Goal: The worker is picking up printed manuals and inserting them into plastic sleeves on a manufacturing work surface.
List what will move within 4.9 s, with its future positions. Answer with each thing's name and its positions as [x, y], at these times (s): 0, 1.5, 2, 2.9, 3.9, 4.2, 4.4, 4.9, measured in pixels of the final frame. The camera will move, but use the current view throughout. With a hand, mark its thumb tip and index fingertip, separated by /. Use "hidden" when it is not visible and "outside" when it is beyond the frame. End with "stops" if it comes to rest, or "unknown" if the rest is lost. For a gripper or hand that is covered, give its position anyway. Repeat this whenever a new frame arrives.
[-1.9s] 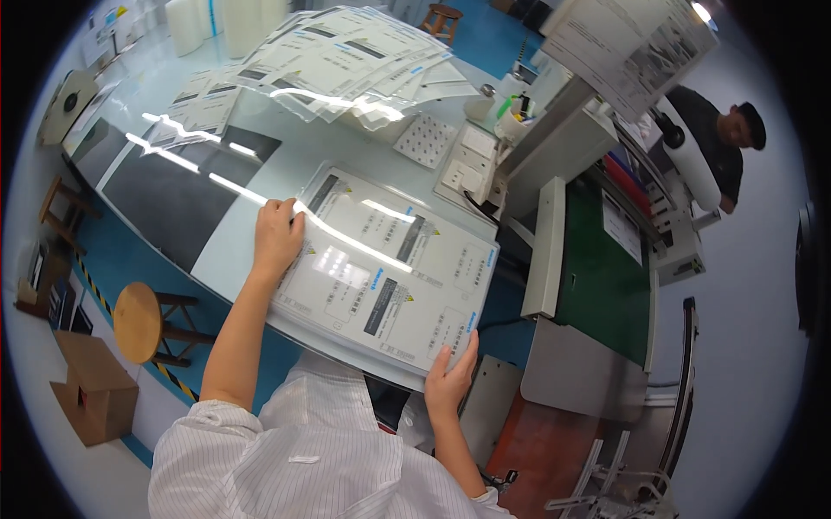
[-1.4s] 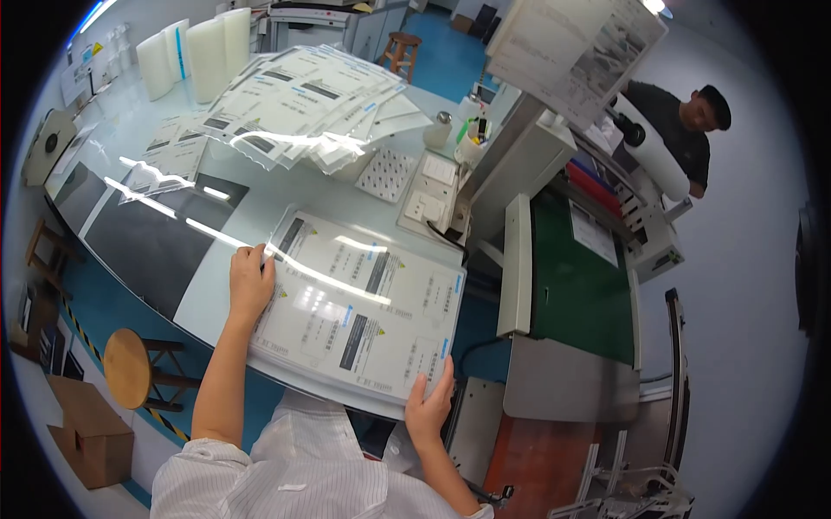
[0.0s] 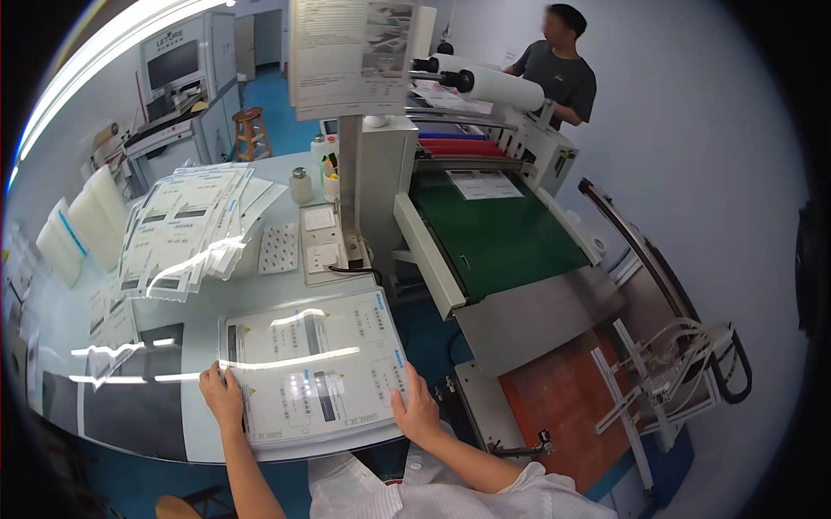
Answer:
right hand: [395, 392]/[412, 364] [392, 395]/[408, 365] [392, 395]/[408, 365] [401, 389]/[416, 360] [404, 373]/[397, 367] [396, 375]/[389, 354] [418, 375]/[410, 364] [407, 380]/[409, 360]

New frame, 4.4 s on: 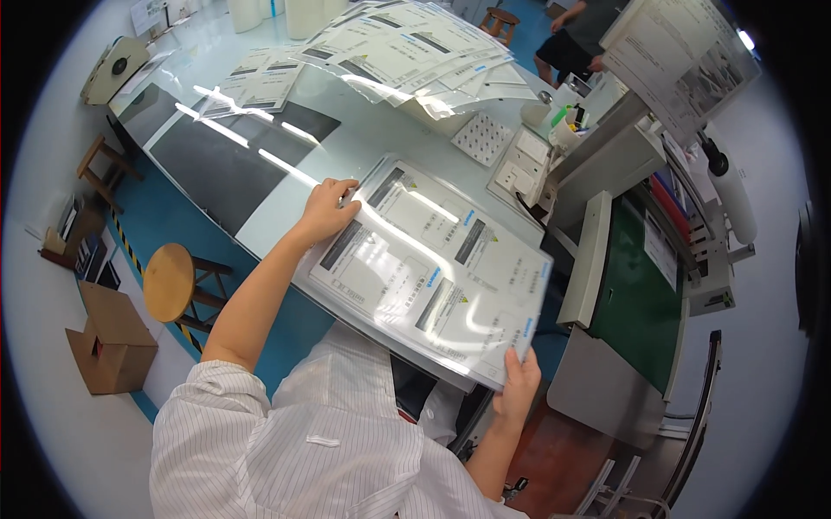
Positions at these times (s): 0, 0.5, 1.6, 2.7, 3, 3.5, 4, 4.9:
stack of glossy printed label sheets: [432, 269] [441, 269] [436, 265] [425, 265] [418, 254] [418, 255] [417, 260] [426, 259]
left hand: [357, 207]/[356, 187] [350, 197]/[351, 182] [348, 198]/[349, 184] [333, 242]/[344, 231] [321, 230]/[333, 215] [324, 232]/[330, 221] [330, 232]/[317, 234] [329, 222]/[315, 208]
right hand: [510, 347]/[511, 332] [500, 343]/[514, 328] [499, 343]/[501, 330] [526, 340]/[521, 323] [502, 332]/[506, 312] [501, 331]/[502, 318] [497, 341]/[511, 332] [483, 346]/[509, 334]

